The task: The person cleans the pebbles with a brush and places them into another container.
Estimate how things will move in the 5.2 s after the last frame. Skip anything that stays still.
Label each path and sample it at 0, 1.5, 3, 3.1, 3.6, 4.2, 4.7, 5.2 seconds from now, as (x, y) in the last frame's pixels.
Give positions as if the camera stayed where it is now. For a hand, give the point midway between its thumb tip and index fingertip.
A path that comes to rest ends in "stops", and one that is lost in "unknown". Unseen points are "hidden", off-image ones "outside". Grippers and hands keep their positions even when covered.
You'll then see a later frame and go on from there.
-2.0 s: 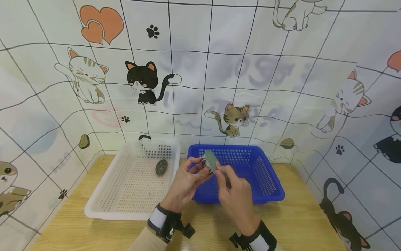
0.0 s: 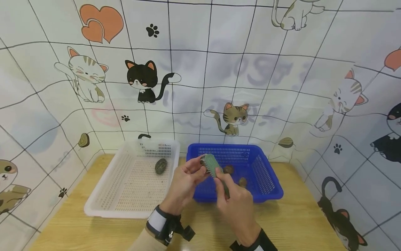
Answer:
green scrub brush: (215, 169) (242, 166) (250, 163) (251, 163) (262, 161) (266, 159) stops
small dark mottled pebble: (204, 165) (161, 167) hidden hidden (164, 179) stops
left hand: (210, 163) (168, 171) (202, 158) (212, 160) (245, 176) (248, 186) (249, 186) (242, 176)
right hand: (219, 174) (247, 170) (255, 168) (256, 168) (267, 163) (271, 162) stops

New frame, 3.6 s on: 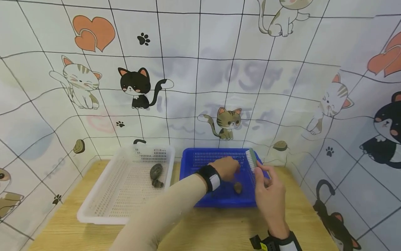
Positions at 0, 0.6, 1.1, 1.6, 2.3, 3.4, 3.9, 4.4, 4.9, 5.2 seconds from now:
green scrub brush: (254, 164) (258, 163) (259, 162) (259, 162) (245, 165) (219, 172) (213, 169) stops
yellowish-brown pebble: (237, 188) hidden hidden hidden (220, 165) (209, 172) (206, 170) (203, 168) (202, 164) (205, 170)
left hand: (239, 180) (243, 190) (243, 190) (236, 180) (227, 166) (212, 169) (209, 169) (207, 166) (205, 164) (208, 167)
right hand: (258, 167) (263, 165) (264, 164) (264, 164) (249, 168) (222, 177) (217, 173) stops

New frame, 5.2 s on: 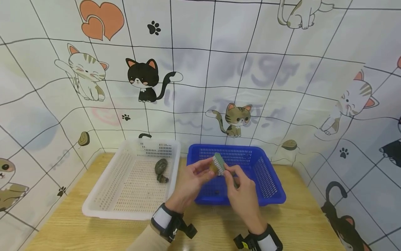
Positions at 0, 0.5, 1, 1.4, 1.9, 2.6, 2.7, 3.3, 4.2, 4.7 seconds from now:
yellowish-brown pebble: (214, 168) (209, 165) (208, 161) (212, 165) (214, 166) (211, 167) (208, 165) (208, 166) (216, 172) (213, 172)

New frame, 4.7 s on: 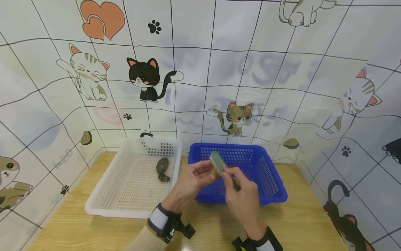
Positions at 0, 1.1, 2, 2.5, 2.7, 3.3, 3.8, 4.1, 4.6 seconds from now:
yellowish-brown pebble: (214, 171) (207, 163) stops
left hand: (217, 169) (211, 160) (214, 162) (214, 161) (213, 161) (212, 162) stops

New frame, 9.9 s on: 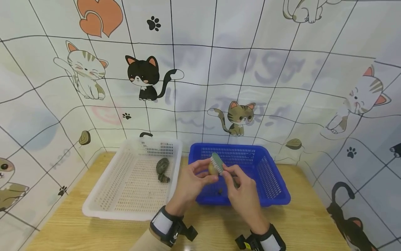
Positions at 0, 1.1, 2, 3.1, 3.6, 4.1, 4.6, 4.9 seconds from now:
yellowish-brown pebble: (212, 169) (203, 159) (211, 169) (205, 163) (208, 164) (210, 165) (212, 169) (198, 167)
left hand: (217, 168) (207, 158) (216, 168) (212, 165) (214, 166) (217, 167) (214, 171) (202, 168)
right hand: (224, 174) (221, 175) (223, 175) (219, 176) (222, 177) (225, 175) (222, 174) (232, 173)

